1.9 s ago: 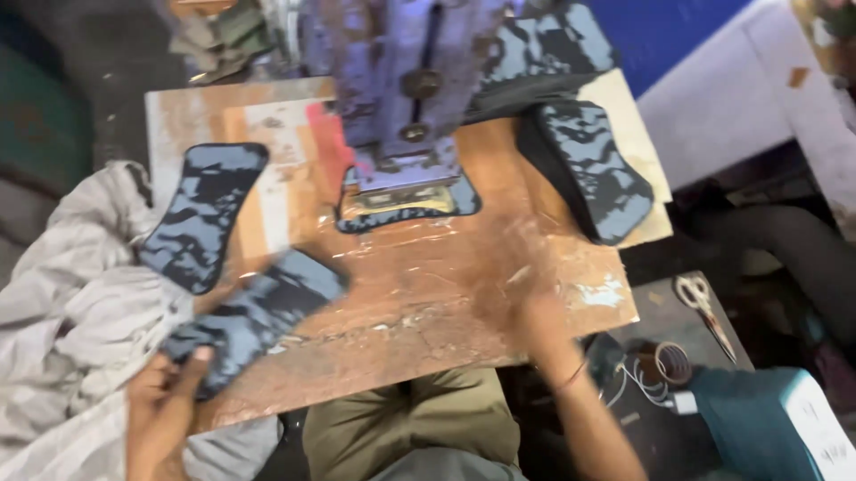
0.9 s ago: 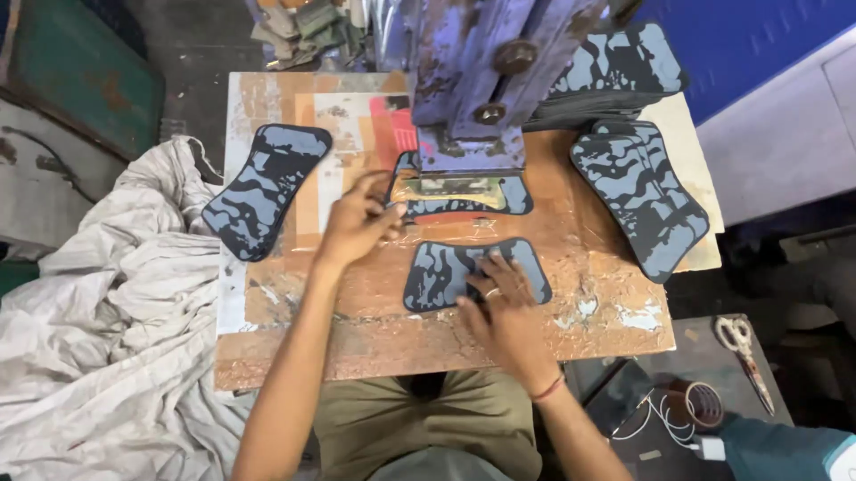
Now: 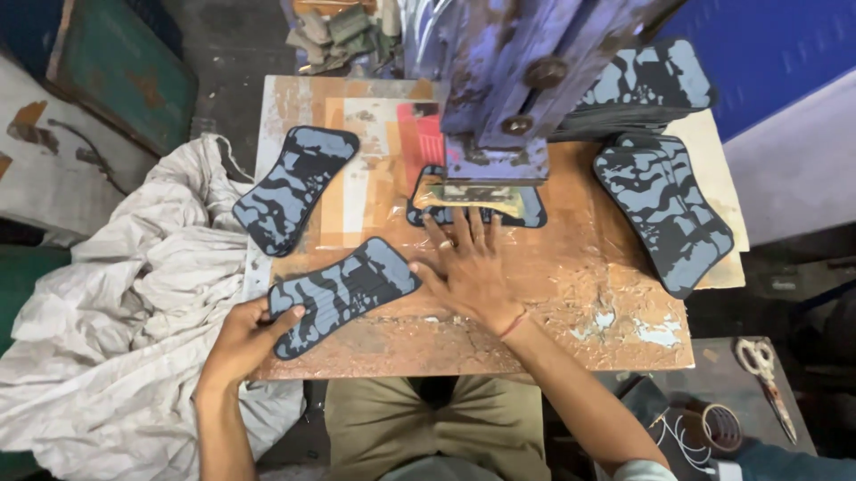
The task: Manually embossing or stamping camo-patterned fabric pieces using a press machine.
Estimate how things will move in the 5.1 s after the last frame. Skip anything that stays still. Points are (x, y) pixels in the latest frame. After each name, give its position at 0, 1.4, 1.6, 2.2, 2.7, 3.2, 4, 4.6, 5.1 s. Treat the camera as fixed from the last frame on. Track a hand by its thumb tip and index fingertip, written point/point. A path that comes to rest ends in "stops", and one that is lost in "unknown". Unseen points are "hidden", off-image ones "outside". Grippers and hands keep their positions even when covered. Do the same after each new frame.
camo fabric piece: (342, 295) (291, 185) (291, 185) (291, 185) (291, 185) (291, 185) hidden hidden hidden
camo fabric piece: (476, 204) (476, 207) (476, 207) (338, 310) (355, 304) (337, 311) (299, 183) stops
camo fabric piece: (665, 211) (513, 283) (502, 279) (492, 244) (480, 202) (480, 210) (480, 210) (451, 232) (336, 282)
camo fabric piece: hidden (668, 208) (668, 208) (668, 208) (668, 208) (668, 208) (509, 289) (492, 286) (478, 200)
left hand: (298, 312)/(302, 311) (357, 251)/(333, 210) (409, 220)/(384, 185) (285, 340)/(289, 319) (306, 318)/(309, 314) (287, 326)/(290, 318) (338, 247)/(331, 227) (403, 255)/(398, 224) (292, 307)/(294, 305)
right hand: (414, 268)/(427, 216) (497, 314)/(509, 298) (484, 304)/(499, 294) (438, 328)/(451, 265) (426, 275)/(444, 221) (485, 326)/(493, 291) (508, 326)/(516, 308) (443, 357)/(457, 308) (413, 263)/(432, 208)

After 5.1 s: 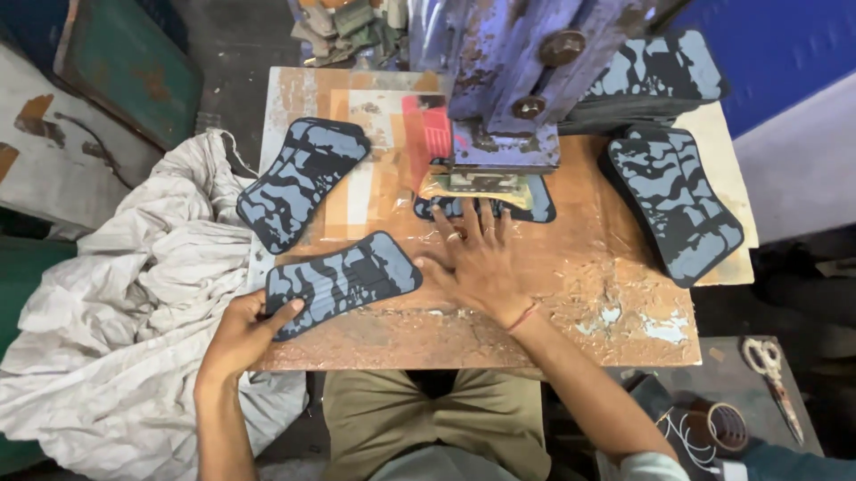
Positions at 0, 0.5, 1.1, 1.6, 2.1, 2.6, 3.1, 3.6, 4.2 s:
camo fabric piece: (342, 282) (340, 288) (261, 189) (289, 184) (289, 184) (289, 184) (289, 184) hidden hidden
camo fabric piece: (484, 199) (480, 205) (480, 205) (480, 205) (479, 215) (339, 284) (302, 266) (296, 181) (296, 181)
camo fabric piece: (675, 202) (675, 202) (675, 202) (522, 282) (508, 277) (483, 195) (481, 203) stops
camo fabric piece: hidden hidden hidden (686, 191) (686, 191) (686, 191) (686, 191) (686, 191) (517, 271)
left hand: (299, 307)/(302, 305) (297, 314)/(295, 320) (252, 226)/(239, 208) (363, 249)/(349, 226) (433, 237)/(430, 217) (292, 307)/(282, 325) (257, 299)/(242, 310) (297, 236)/(245, 173) (305, 218)/(266, 158)
right hand: (419, 262)/(437, 207) (459, 327)/(463, 281) (645, 215)/(689, 185) (504, 313)/(518, 292) (460, 331)/(474, 291) (421, 260)/(435, 203) (462, 324)/(472, 273) (625, 235)/(669, 198) (522, 306)/(532, 278)

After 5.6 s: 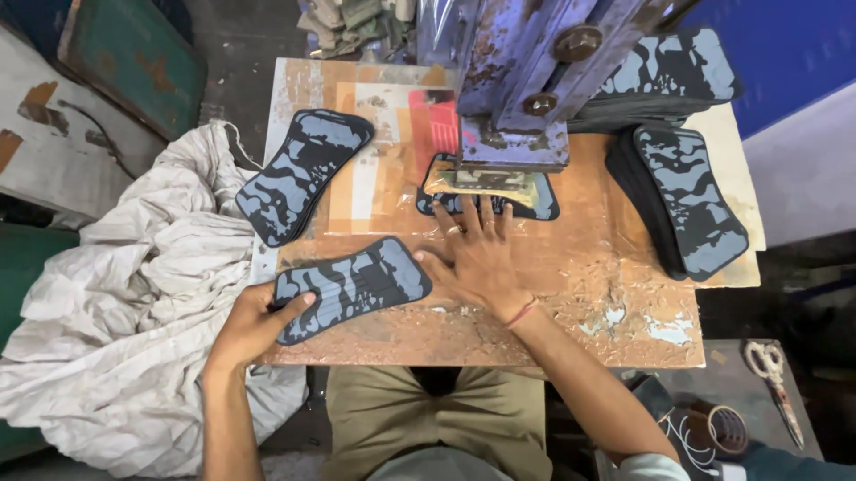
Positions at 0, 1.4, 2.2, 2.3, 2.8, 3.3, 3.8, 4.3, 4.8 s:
camo fabric piece: (352, 289) (307, 171) (307, 171) (307, 171) (307, 171) (307, 171) (307, 171) hidden hidden
camo fabric piece: (487, 195) (500, 198) (377, 271) (346, 294) (360, 293) (352, 298) (277, 167) (298, 173) (298, 173)
camo fabric piece: (689, 198) (561, 274) (517, 272) (506, 237) (490, 200) (488, 204) (488, 204) (488, 204) (482, 216)
camo fabric piece: hidden (692, 202) (692, 202) (692, 202) (692, 202) (692, 202) (692, 202) (517, 277) (512, 273)
left hand: (310, 302)/(312, 299) (283, 213)/(234, 182) (318, 307)/(322, 281) (294, 330)/(295, 310) (315, 302)/(320, 298) (305, 312)/(302, 315) (263, 197)/(242, 170) (395, 241)/(372, 195) (430, 230)/(427, 204)
right hand: (418, 260)/(438, 206) (571, 311)/(584, 305) (452, 355)/(471, 294) (447, 319)/(462, 255) (428, 261)/(445, 211) (470, 326)/(475, 282) (660, 222)/(700, 196) (494, 299)/(508, 281) (452, 345)/(470, 292)

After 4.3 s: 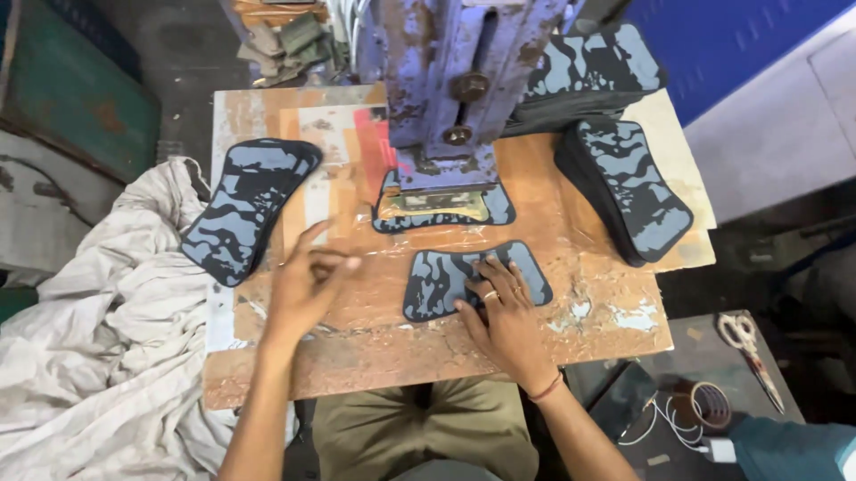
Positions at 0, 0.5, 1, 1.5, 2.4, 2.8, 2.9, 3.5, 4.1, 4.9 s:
camo fabric piece: (443, 211) (440, 224) (315, 315) (319, 315) (223, 208) (243, 206) (243, 206) (243, 206) (243, 206) hidden
camo fabric piece: (476, 281) (468, 278) (430, 198) (437, 207) (437, 207) (437, 207) (437, 207) (298, 314) (303, 307) (247, 185)
camo fabric piece: (634, 184) (634, 184) (634, 184) (634, 184) (634, 184) (472, 283) (469, 281) (455, 246) (428, 199) (445, 201)
left hand: (352, 261)/(324, 219) (389, 245)/(384, 219) (271, 333)/(277, 330) (275, 337)/(276, 332) (205, 254)/(147, 219) (347, 256)/(323, 223) (374, 231)/(346, 198) (251, 361)/(252, 345) (264, 332)/(266, 332) (235, 217)/(190, 180)
right hand: (458, 305)/(470, 285) (422, 358)/(433, 302) (380, 270)/(389, 210) (417, 316)/(420, 262) (604, 222)/(615, 196) (469, 306)/(479, 279) (466, 298)/(478, 277) (414, 338)/(418, 273) (387, 270)/(392, 219) (452, 332)/(454, 282)

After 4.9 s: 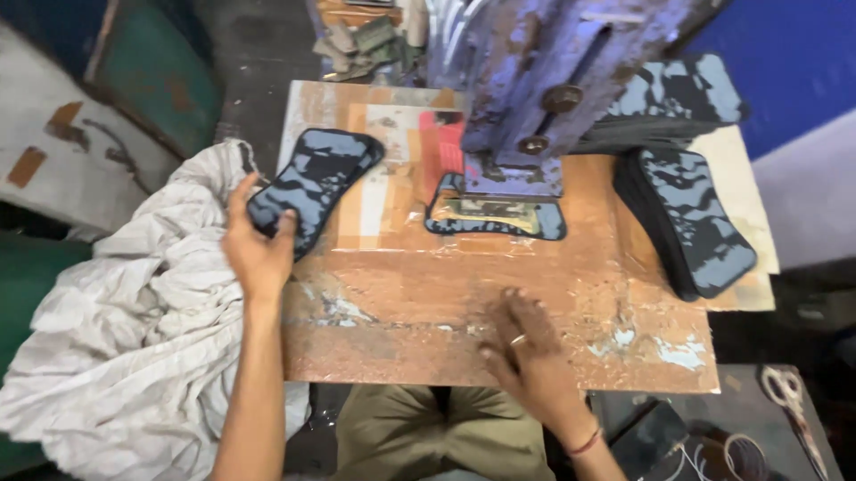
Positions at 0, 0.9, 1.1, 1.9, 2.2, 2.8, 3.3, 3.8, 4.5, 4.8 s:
camo fabric piece: (310, 187) (298, 207) stops
camo fabric piece: (495, 216) (495, 216) (496, 224) (349, 320) (351, 316) (349, 317) (348, 312) (341, 320) stops
camo fabric piece: (697, 219) (517, 306) (511, 305) (480, 224) stops
left hand: (293, 215)/(259, 176) (416, 255)/(388, 210) (433, 230)/(422, 200) (304, 329)/(310, 320) (310, 328)/(313, 317) (315, 334)/(312, 313) (308, 327)/(307, 305) (212, 349)/(198, 321) (308, 401)/(301, 373) (307, 401)/(301, 374)
right hand: (486, 353)/(494, 304) (507, 331)/(522, 318) (505, 327)/(517, 316) (421, 284)/(437, 230) (424, 278)/(437, 232) (456, 262)/(465, 265) (451, 269)/(462, 276) (492, 316)/(490, 307) (752, 435)/(730, 395) (757, 398)/(726, 366)

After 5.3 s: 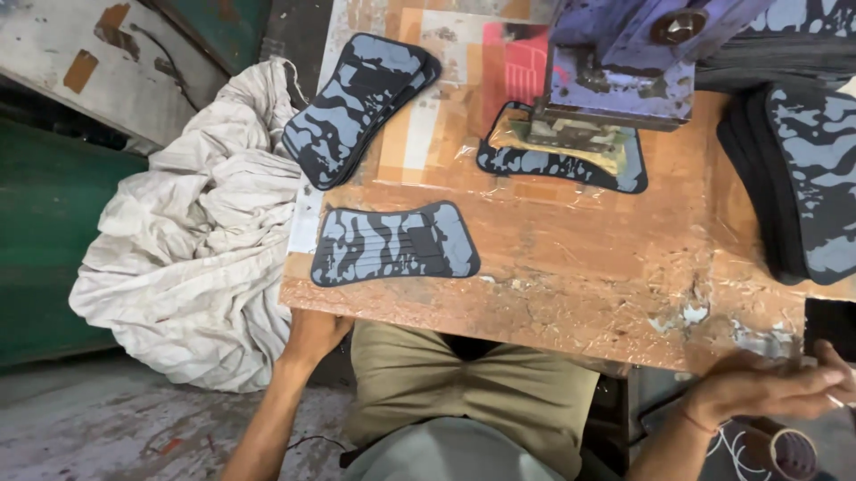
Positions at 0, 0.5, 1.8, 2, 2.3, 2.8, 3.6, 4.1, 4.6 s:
camo fabric piece: (395, 244) (395, 244) (375, 87) (368, 93) stops
camo fabric piece: (562, 158) (562, 158) (562, 158) (562, 158) (562, 158) (562, 158) (562, 158) (447, 220) (418, 241)
camo fabric piece: (819, 180) (819, 180) (819, 180) (819, 180) (819, 180) (832, 169) (592, 255) (595, 253) (570, 155)
left hand: (352, 313)/(348, 289) (364, 330)/(350, 290) (377, 137)/(343, 48) (378, 139)/(353, 49) (396, 133)/(363, 52) (448, 241)/(439, 207) (505, 161)/(484, 121) (382, 250)/(385, 214) (369, 251)/(372, 249)
right hand: (781, 374)/(828, 361) (614, 286)/(620, 289) (614, 289)/(628, 285) (617, 293)/(624, 288) (621, 295)/(627, 289) (823, 198)/outside (552, 280)/(573, 270) (510, 329)/(546, 265) (483, 217)/(513, 159)

